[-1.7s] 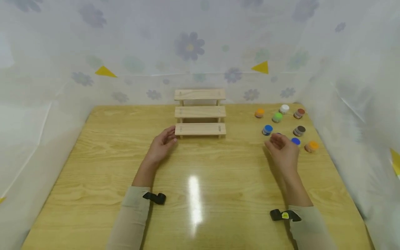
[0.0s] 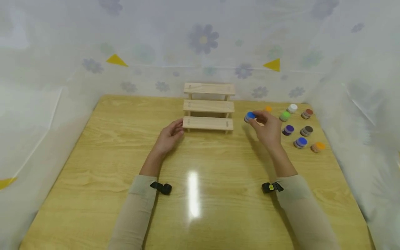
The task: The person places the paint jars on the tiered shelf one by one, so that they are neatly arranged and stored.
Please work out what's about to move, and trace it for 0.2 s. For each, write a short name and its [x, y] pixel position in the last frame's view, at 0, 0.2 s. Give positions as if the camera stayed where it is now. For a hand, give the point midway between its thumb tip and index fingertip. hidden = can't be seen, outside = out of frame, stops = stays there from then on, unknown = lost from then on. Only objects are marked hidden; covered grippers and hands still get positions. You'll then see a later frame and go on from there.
light blue paint jar: [249, 117] [241, 111]
right hand: [253, 116] [243, 110]

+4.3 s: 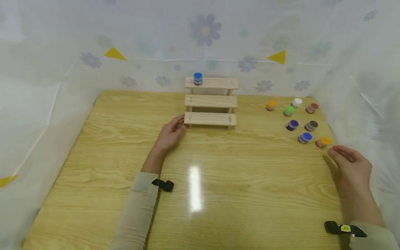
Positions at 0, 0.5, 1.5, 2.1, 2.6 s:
orange paint jar: [323, 142] [324, 142] [291, 143] [265, 128] [237, 102]
right hand: [334, 148] [325, 140] [294, 142] [268, 126] [239, 101]

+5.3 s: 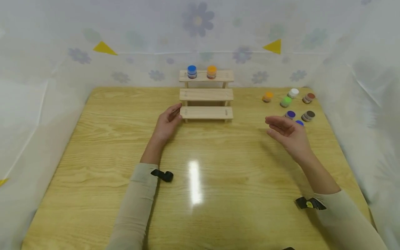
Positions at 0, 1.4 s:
right hand: [271, 125] [298, 123]

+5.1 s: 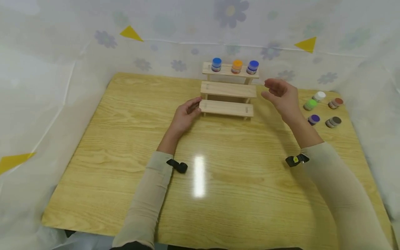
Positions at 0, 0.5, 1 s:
right hand: [266, 86] [276, 107] [298, 119]

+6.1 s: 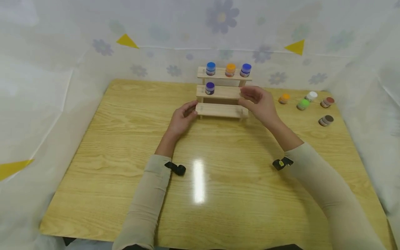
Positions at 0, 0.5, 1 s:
right hand: [243, 95] [274, 107] [303, 121]

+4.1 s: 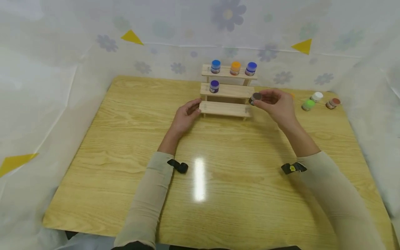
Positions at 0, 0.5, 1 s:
black paint jar: [255, 99] [238, 91] [233, 87]
right hand: [258, 98] [241, 90] [235, 86]

